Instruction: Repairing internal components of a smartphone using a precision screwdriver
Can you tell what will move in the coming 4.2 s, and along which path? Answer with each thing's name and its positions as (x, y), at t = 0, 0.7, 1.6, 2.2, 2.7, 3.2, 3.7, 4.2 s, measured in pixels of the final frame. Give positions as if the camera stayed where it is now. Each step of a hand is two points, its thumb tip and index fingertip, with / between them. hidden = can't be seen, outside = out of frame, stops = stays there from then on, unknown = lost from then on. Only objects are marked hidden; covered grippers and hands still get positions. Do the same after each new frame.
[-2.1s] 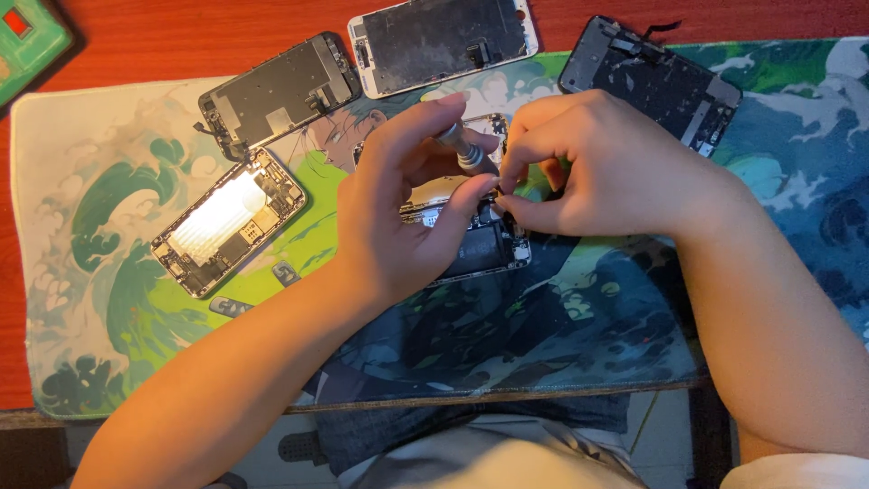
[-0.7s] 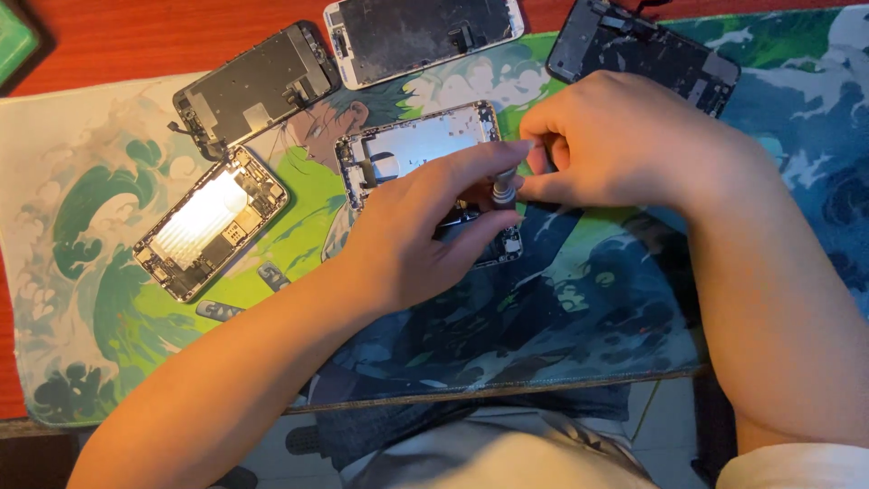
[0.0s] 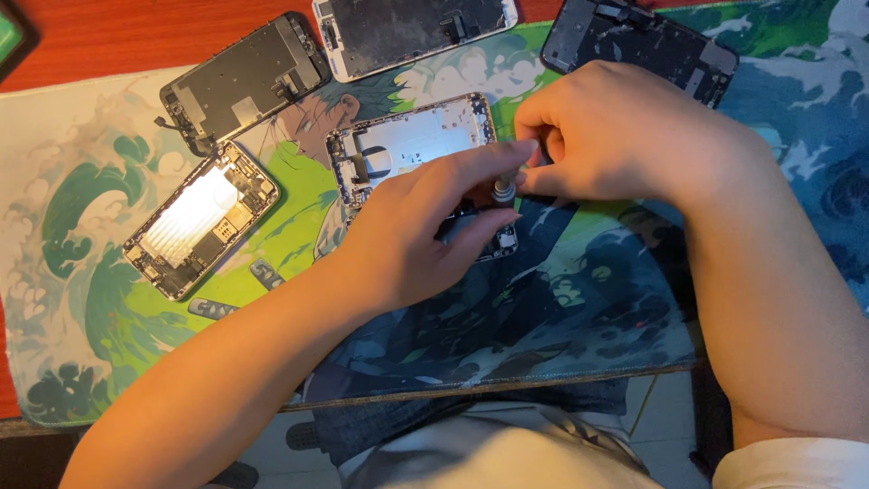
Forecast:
silver precision screwdriver: (504, 187) hidden (358, 72) (383, 89) (351, 71) (374, 83) (402, 92) (408, 105)
left hand: (507, 216)/(521, 160) (494, 206)/(538, 229) (389, 96)/(337, 24) (411, 113)/(362, 42) (375, 90)/(306, 28) (395, 106)/(345, 29) (425, 118)/(385, 42) (429, 128)/(392, 53)
right hand: (534, 179)/(551, 169) (532, 184)/(562, 166) (500, 194)/(546, 172) (431, 176)/(440, 138) (465, 110)/(471, 70) (467, 114)/(477, 88) (463, 151)/(463, 126) (445, 165)/(455, 144)

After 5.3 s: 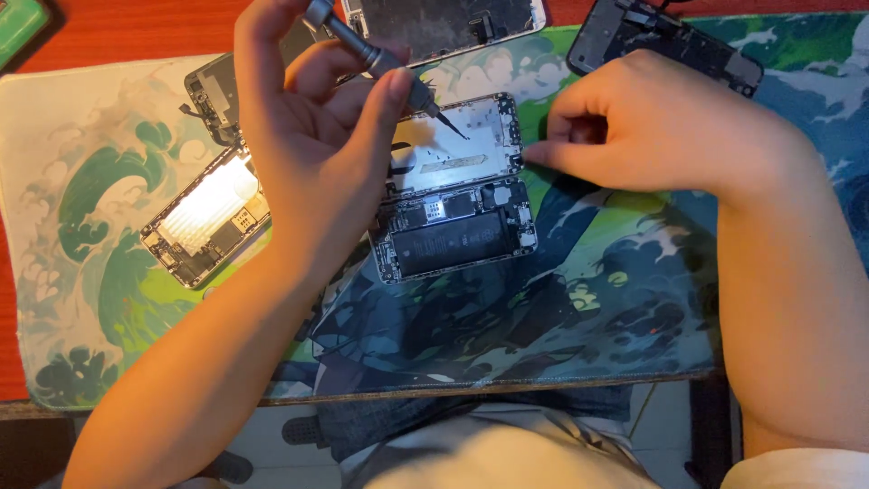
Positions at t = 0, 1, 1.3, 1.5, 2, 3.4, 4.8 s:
silver precision screwdriver: (382, 64) (530, 206) (531, 202) (532, 200) (535, 196) (452, 127) (467, 141)
left hand: (400, 80)/(314, 12) (536, 231)/(552, 172) (545, 240)/(573, 215) (552, 234)/(562, 251) (527, 218)/(566, 158) (461, 150)/(446, 75) (476, 163)/(476, 102)
right hand: (528, 158)/(593, 168) (564, 182)/(571, 174) (548, 184)/(576, 179) (529, 192)/(576, 177) (564, 180)/(591, 173) (473, 175)/(487, 157) (482, 176)/(496, 164)

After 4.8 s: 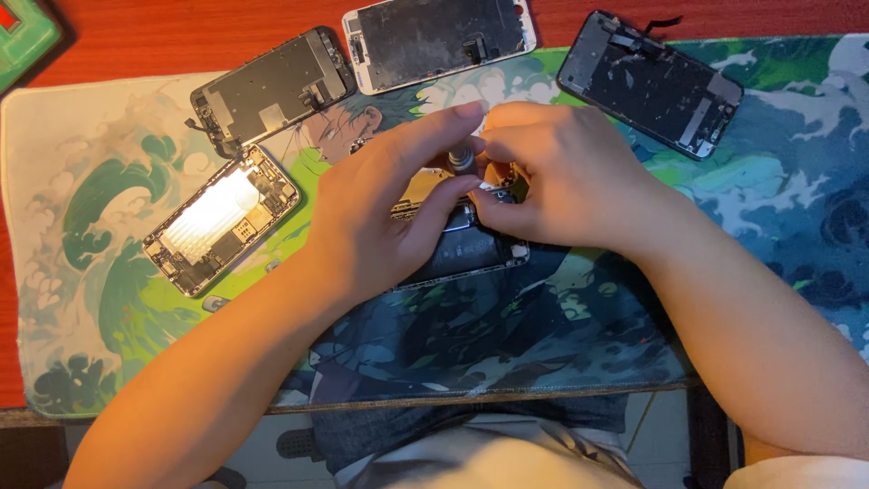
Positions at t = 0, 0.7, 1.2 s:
right hand: (477, 188)/(491, 177) (471, 193)/(494, 190) (476, 193)/(499, 193)

